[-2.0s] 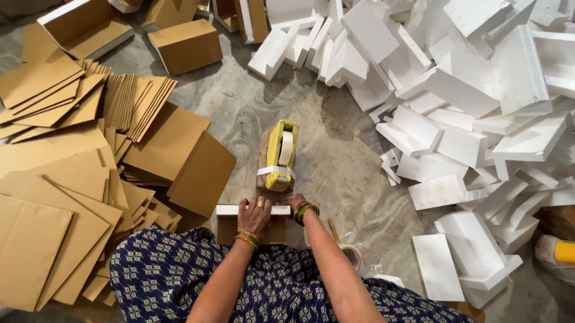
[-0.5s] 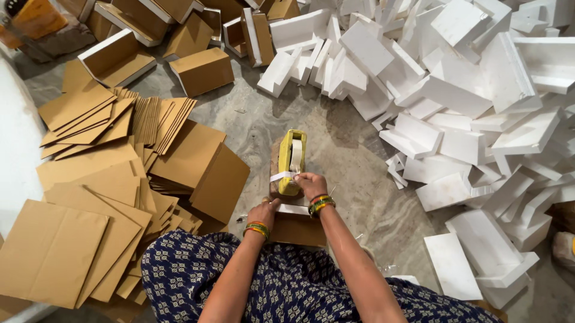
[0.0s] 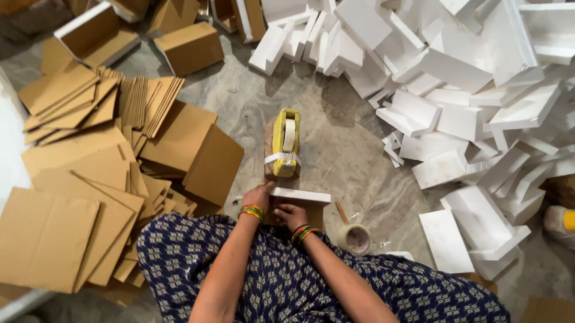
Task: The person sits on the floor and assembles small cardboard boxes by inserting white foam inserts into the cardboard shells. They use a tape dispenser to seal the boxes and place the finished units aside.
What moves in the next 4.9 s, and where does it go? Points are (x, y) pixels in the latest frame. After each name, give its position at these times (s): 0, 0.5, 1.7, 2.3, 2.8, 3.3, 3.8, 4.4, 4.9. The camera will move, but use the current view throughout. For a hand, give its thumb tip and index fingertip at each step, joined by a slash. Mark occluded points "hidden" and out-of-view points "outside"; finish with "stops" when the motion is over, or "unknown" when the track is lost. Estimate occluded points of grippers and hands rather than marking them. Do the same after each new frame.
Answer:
taped cardboard and foam corner piece: (298, 207) (297, 207) (289, 219) (287, 222) (292, 195) (261, 200) (259, 209) stops
left hand: (268, 194)/(273, 187) (269, 202)/(272, 186) (271, 210)/(274, 196) (271, 215)/(273, 202) (279, 201)/(277, 177) (284, 196)/(288, 180) (275, 199)/(284, 188) (282, 209)/(275, 185) (281, 203)/(275, 188)
right hand: (274, 211)/(274, 207) (275, 214)/(279, 210) (283, 188)/(285, 189) (283, 197)/(288, 197) (298, 196)/(301, 183) (309, 198)/(306, 194) (289, 162)/(288, 161) (283, 210)/(286, 209) (295, 182)/(296, 182)

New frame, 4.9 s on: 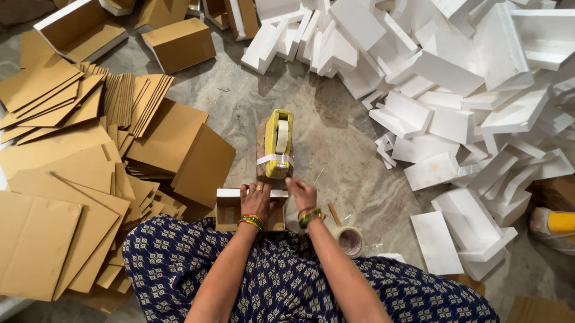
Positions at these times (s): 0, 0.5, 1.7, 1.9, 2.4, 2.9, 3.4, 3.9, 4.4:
taped cardboard and foam corner piece: (250, 208) (250, 213) (292, 209) (290, 209) (285, 213) (290, 209) (291, 212) (286, 214) (287, 218)
left hand: (275, 206)/(268, 190) (264, 205)/(268, 194) (263, 196)/(271, 185) (264, 200)/(270, 187) (261, 198)/(269, 188) (264, 207)/(267, 190) (264, 206)/(266, 190) (263, 206)/(267, 190) (266, 211)/(269, 197)
right hand: (288, 183)/(289, 183) (272, 197)/(280, 196) (326, 209)/(320, 186) (318, 182)/(314, 162) (280, 197)/(280, 193) (266, 215)/(269, 209) (273, 228)/(276, 223) (277, 178)/(280, 177) (276, 187)/(279, 189)

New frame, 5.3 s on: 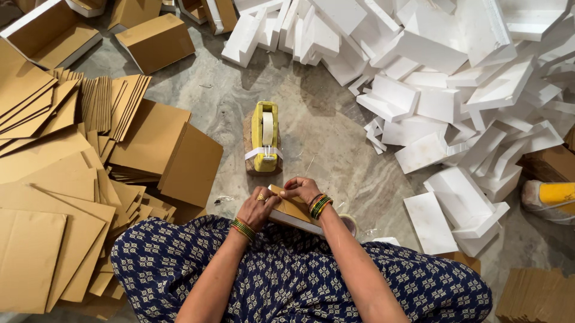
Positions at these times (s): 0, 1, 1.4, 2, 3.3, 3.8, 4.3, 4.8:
taped cardboard and foam corner piece: (293, 212) (290, 211) (290, 182) (298, 190) (302, 195) (265, 118) hidden hidden
left hand: (272, 204)/(278, 197) (266, 199)/(281, 193) (266, 188)/(263, 179) (281, 196)/(273, 185) (280, 187)/(271, 191) (166, 159)/(185, 164) (188, 169)/(165, 165) (213, 178)/(185, 164)
right hand: (283, 193)/(286, 188) (286, 190)/(287, 185) (336, 173)/(325, 149) (322, 181)/(326, 166) (327, 186)/(327, 171) (291, 87)/(300, 89) (370, 147)/(388, 129) (407, 214)/(437, 206)

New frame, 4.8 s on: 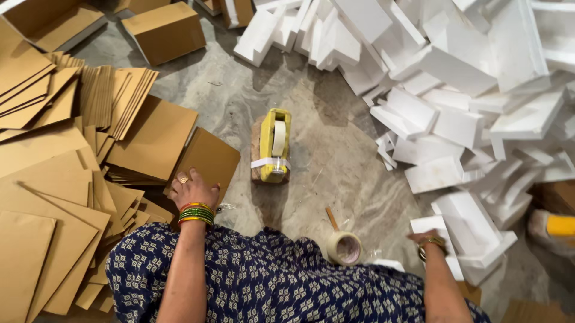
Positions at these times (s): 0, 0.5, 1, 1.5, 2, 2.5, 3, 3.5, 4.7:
white L-shaped foam insert: (434, 242) (410, 242) (390, 237) (375, 229) (314, 219) (270, 206) (246, 228) (246, 228) (294, 214)
small brown cardboard sheet: (205, 167) (208, 169) (184, 145) (177, 163) (222, 153) (179, 207) (272, 187) (285, 207) (306, 255)
left hand: (218, 186)/(189, 169) (213, 181)/(184, 163) (173, 159)/(186, 160) (177, 163)/(219, 154) (193, 162)/(202, 162) (192, 170)/(208, 169) (231, 178)/(226, 161) (257, 191)/(255, 177) (287, 237)/(300, 233)
right hand: (413, 236)/(444, 230) (402, 240)/(415, 221) (389, 225)/(396, 209) (394, 232)/(395, 248) (346, 214)/(341, 206) (304, 214)/(301, 199) (301, 206)/(299, 201) (311, 208)/(312, 200) (321, 217)/(315, 220)

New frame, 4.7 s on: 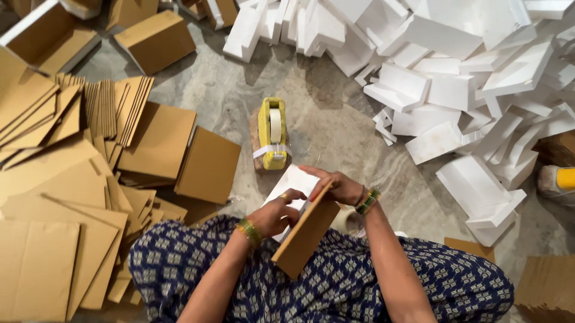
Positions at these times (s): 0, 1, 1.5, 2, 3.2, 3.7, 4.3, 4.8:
white L-shaped foam insert: (292, 193) (302, 186) (303, 175) (300, 181) (263, 185) stops
small brown cardboard sheet: (307, 230) (355, 154) (306, 200) (304, 198) (269, 204) stops
large creased brown cardboard sheet: (31, 271) (31, 271) (31, 271) (31, 271) (31, 271) (13, 270) (120, 190) (150, 232)
left hand: (288, 216)/(300, 211) (287, 210)/(291, 183) (272, 197)/(280, 181) (272, 195)/(283, 181) (236, 188)/(233, 173) (74, 256)/(22, 260) (62, 210)/(72, 208) (176, 173)/(195, 174)
right hand: (319, 193)/(312, 196) (360, 176)/(364, 169) (328, 189)/(331, 175) (323, 189)/(329, 171) (281, 190)/(281, 179) (281, 193)/(280, 182) (283, 195)/(281, 180) (286, 195)/(284, 181)

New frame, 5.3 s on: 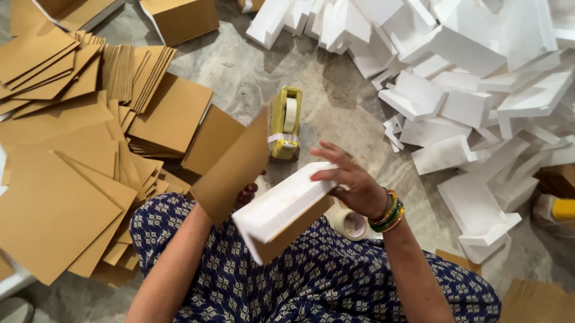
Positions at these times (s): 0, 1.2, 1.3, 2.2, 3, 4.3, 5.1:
white L-shaped foam insert: (281, 205) (288, 194) (294, 182) (285, 173) (287, 170) (273, 173) (272, 175)
small brown cardboard sheet: (292, 229) (306, 210) (316, 176) (287, 192) (283, 188) (272, 191) (268, 192)
large creased brown cardboard sheet: (232, 166) (255, 195) (266, 206) (285, 210) hidden hidden hidden
left hand: (254, 144)/(269, 157) (268, 173)/(290, 177) (241, 163)/(274, 178) (266, 196)/(269, 199) (267, 154)/(259, 163) (286, 184)/(290, 165) (286, 183)/(288, 167)
right hand: (323, 195)/(316, 182) (329, 186)/(318, 166) (336, 178)/(331, 152) (309, 184)/(307, 168) (296, 176)/(314, 155) (320, 151)/(311, 149) (291, 205)/(294, 200)

